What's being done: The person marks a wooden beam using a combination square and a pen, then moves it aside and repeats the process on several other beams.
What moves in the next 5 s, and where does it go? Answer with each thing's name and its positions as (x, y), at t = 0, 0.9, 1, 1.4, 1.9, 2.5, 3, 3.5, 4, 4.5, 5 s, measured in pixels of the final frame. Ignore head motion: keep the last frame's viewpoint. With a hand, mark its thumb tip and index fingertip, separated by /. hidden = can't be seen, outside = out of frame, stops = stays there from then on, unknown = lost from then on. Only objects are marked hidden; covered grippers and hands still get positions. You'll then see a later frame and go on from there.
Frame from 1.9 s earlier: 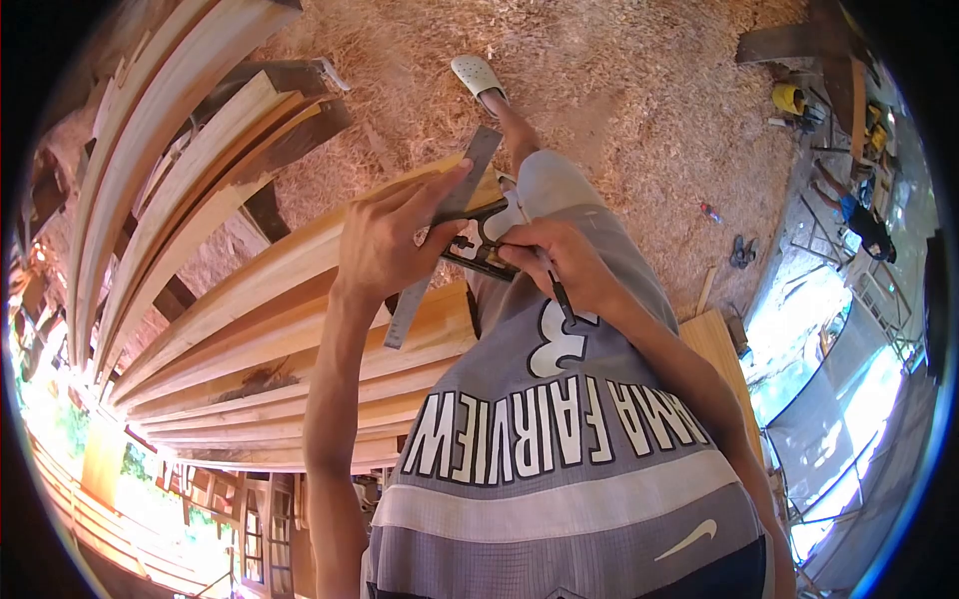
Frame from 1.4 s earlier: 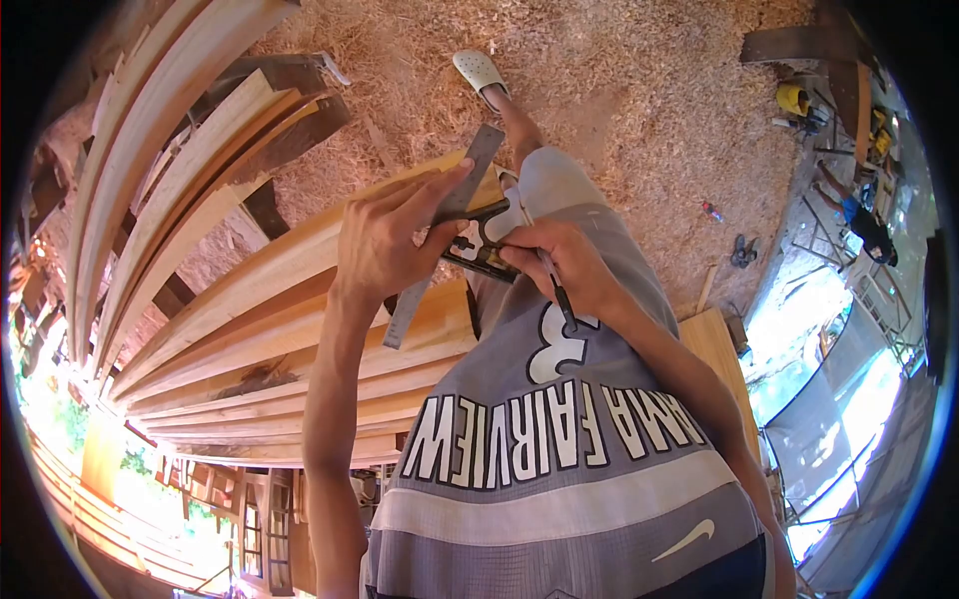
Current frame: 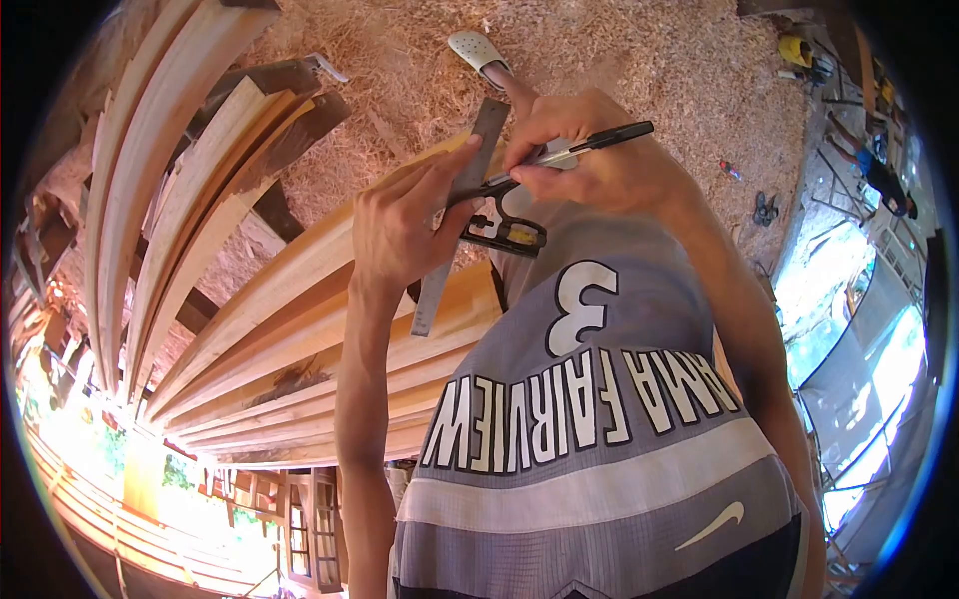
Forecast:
metal combination square: (463, 214) (463, 210) (464, 210) (462, 210) (464, 212) (466, 213) (563, 168) (508, 139) (487, 157) (483, 81) (448, 176)
clear ballpoint pen with black cap: (571, 153) (584, 165) (575, 168) (617, 127) (639, 92) (556, 228) (692, 281) (671, 189) (588, 188) (356, 270) (427, 257)
left hand: (468, 202)/(478, 139) (471, 198)/(476, 136) (472, 200)/(480, 136) (468, 202)/(476, 139) (472, 201)/(477, 139) (462, 205)/(442, 150) (545, 230)/(505, 210) (526, 144)/(473, 181) (491, 148)/(471, 183) (469, 153)/(474, 169) (481, 146)/(471, 177)
right hand: (526, 181)/(515, 166) (539, 183)/(526, 166) (532, 190)/(519, 173) (564, 135)/(556, 115) (581, 105)/(572, 91) (519, 251)/(513, 225) (603, 231)/(597, 209) (578, 190)/(569, 177) (595, 213)/(585, 183) (407, 230)/(407, 257) (445, 221)/(479, 253)

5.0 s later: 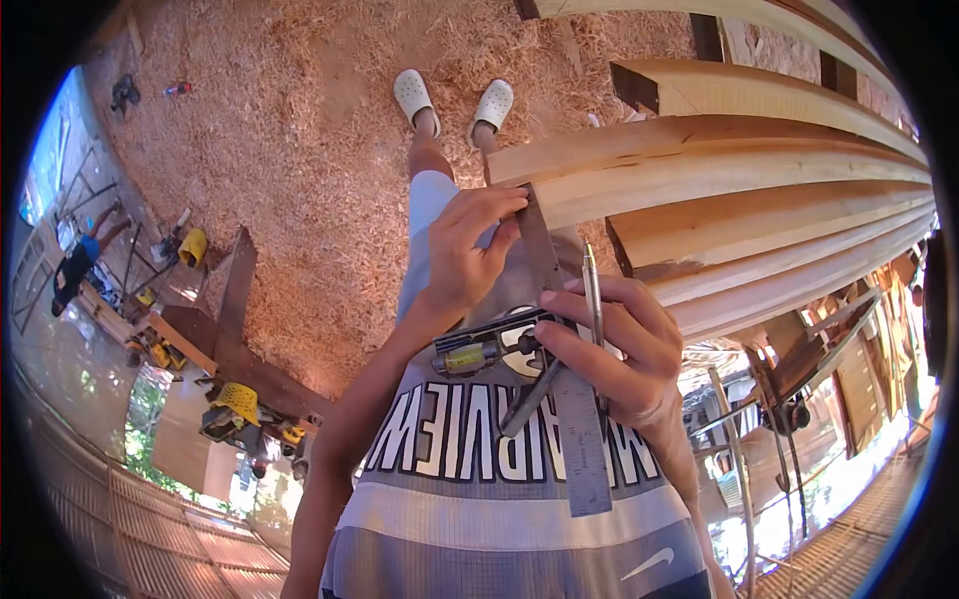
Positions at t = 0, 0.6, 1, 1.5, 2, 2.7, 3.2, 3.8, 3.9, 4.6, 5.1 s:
metal combination square: (548, 332) (556, 337) (550, 340) (546, 338) (558, 340) (555, 341) (558, 338) (556, 332) (557, 332) (550, 318) (484, 337)
clear ballpoint pen with black cap: (595, 314) (607, 308) (599, 311) (602, 311) (699, 269) (599, 128) (564, 127) (576, 115) (562, 121) (585, 117) (599, 314)
long wooden beam with a rough edge: (712, 157) (712, 157) (712, 157) (712, 157) (712, 157) (712, 157) (712, 157) (712, 157) (712, 157) (712, 157) (852, 214)
left hand: (504, 221)/(520, 200) (508, 219)/(520, 204) (503, 218)/(518, 203) (501, 219)/(515, 204) (505, 221)/(516, 204) (525, 236)/(521, 203) (524, 234)/(521, 201) (525, 233)/(522, 202) (524, 231)/(523, 202) (524, 229)/(523, 199) (542, 251)/(537, 251)
right hand: (563, 356)/(548, 328) (565, 352)/(551, 328) (559, 350)/(546, 327) (549, 356)/(541, 324) (662, 283)/(646, 225) (552, 153)/(570, 155) (538, 154)/(550, 150) (540, 146)/(552, 149) (534, 146)/(547, 148) (545, 159)/(563, 168) (542, 344)/(492, 322)

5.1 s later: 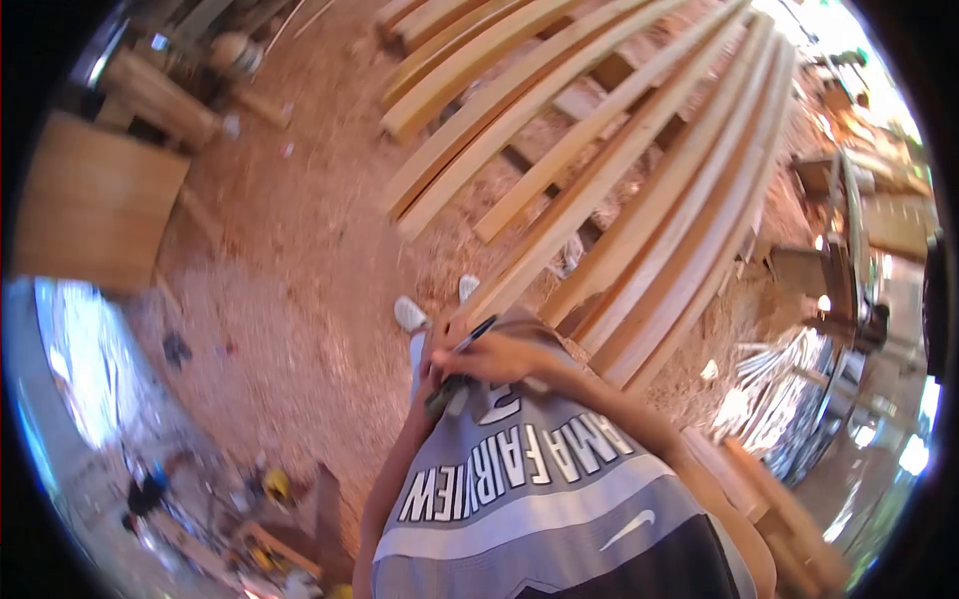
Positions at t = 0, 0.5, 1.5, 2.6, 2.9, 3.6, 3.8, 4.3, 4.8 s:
metal combination square: (445, 391) (438, 361) (505, 265) (556, 231) (530, 254) (474, 273) (468, 264) (467, 281) (467, 273)
clear ballpoint pen with black cap: (469, 340) (488, 296) (461, 315) (479, 303) (486, 303) (527, 337) (524, 339) (513, 336) (496, 334)
long wooden beam with a rough edge: (607, 168) (653, 128) (660, 114) (669, 108) (665, 110) (609, 190) (600, 199) (589, 198) (628, 146)
left hand: (465, 344)/(467, 347) (461, 329)/(459, 336) (511, 254)/(514, 249) (548, 226)/(547, 211) (529, 248)/(534, 231) (480, 270)/(487, 279) (473, 261)/(480, 271) (460, 291)/(469, 283) (456, 289)/(451, 293)
right hand: (437, 357)/(430, 370) (452, 291)/(427, 325) (471, 316)/(497, 323) (470, 315)/(496, 322) (468, 319)/(493, 316) (497, 341)/(520, 326) (499, 338)/(505, 335) (491, 331)/(486, 332) (495, 325)/(479, 329)

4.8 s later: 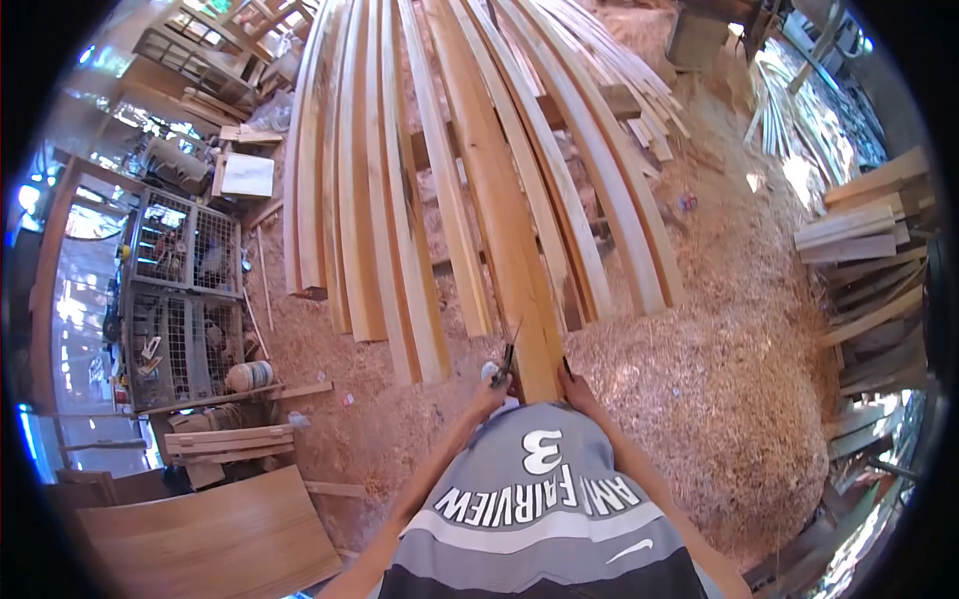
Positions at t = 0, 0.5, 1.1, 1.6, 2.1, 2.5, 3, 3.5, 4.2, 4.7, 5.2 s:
metal combination square: (506, 359) (543, 359) (585, 358) (584, 394) (617, 363) (608, 347) (607, 396) (556, 443) (546, 439) (602, 379) (611, 379)
clear ballpoint pen with black cap: (568, 370) (571, 368) (613, 386) (580, 444) (571, 393) (592, 420) (603, 413) (555, 452) (542, 455) (542, 449) (603, 433)
long wooden beam with a rough edge: (491, 172) (520, 199) (527, 175) stops
left hand: (509, 375)/(512, 380) (545, 375)/(548, 369) (576, 351)/(594, 342) (600, 384)/(610, 394) (608, 375)/(617, 372) (592, 363)/(598, 352) (583, 389)/(605, 388) (542, 429)/(566, 429) (543, 416)/(550, 406) (590, 383)/(617, 381) (590, 385)/(598, 399)
right hand: (557, 367)/(558, 379) (559, 373)/(557, 377) (620, 391)/(581, 384) (561, 434)/(554, 424) (575, 409)/(599, 402) (580, 411)/(585, 412) (594, 413)/(598, 409) (537, 437)/(539, 433) (540, 432)/(546, 430) (563, 447)/(586, 444) (591, 416)/(581, 407)

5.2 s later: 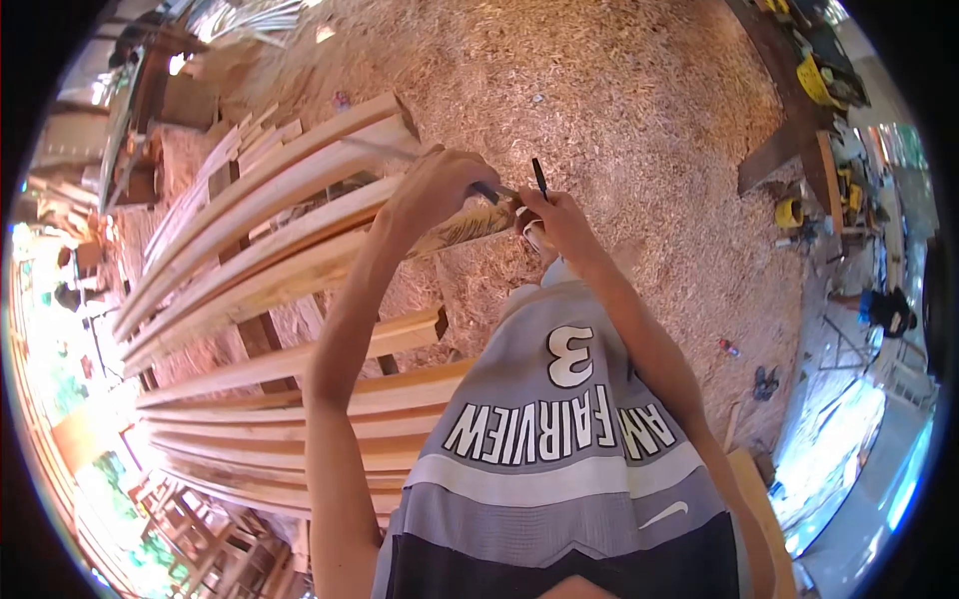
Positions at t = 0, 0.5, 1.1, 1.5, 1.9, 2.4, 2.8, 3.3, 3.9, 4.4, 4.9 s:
metal combination square: (468, 180) (456, 205) (461, 200) (462, 201) (464, 200) (449, 204) (464, 208) stops
clear ballpoint pen with black cap: (541, 183) (536, 216) (527, 226) (533, 225) (528, 223) (535, 235) stops
left hand: (475, 206)/(492, 193) (469, 204)/(458, 171) (480, 213)/(487, 194) (483, 214)/(492, 195) (475, 223)/(485, 200) (471, 229)/(476, 206) (479, 236)/(469, 206) (473, 227)/(467, 203) (463, 224)/(461, 203) (457, 221)/(457, 203) (471, 228)/(457, 208)
right hand: (517, 200)/(511, 212) (506, 238)/(503, 244) (509, 239)/(504, 254) (512, 240)/(510, 252) (510, 237)/(507, 251) (509, 251)/(505, 262) (512, 248)/(505, 255) (512, 245)/(504, 257) (510, 246)/(504, 262) (507, 247)/(504, 266) (509, 246)/(502, 257)

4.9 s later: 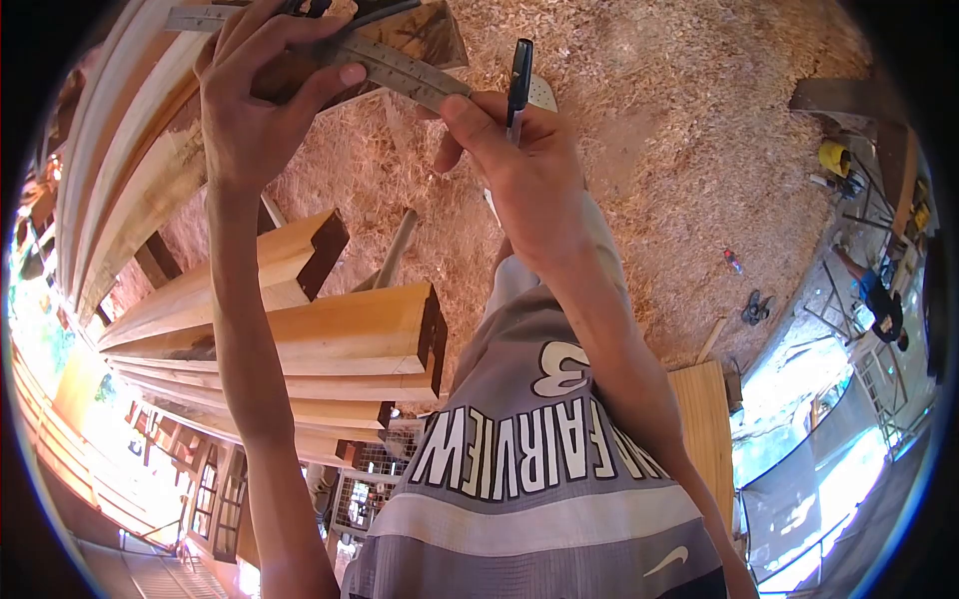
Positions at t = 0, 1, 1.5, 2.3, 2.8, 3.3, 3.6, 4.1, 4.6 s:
clear ballpoint pen with black cap: (518, 87) (526, 87) (520, 94) (621, 46) outside (662, 121) (659, 107) (677, 128) (613, 96)
left hand: (356, 73)/(321, 33) (348, 82)/(324, 40) (354, 107)/(326, 48) (358, 102)/(333, 35) (362, 107)/(336, 38) (372, 99)/(344, 30) (354, 89)/(333, 24) stops
right hand: (446, 111)/(428, 134) (447, 108)/(430, 125) (451, 111)/(433, 120) (566, 14)/(541, 2) outside (617, 87)/(591, 77) (619, 69)/(577, 56) (654, 66)/(581, 74) (542, 58)/(535, 57)

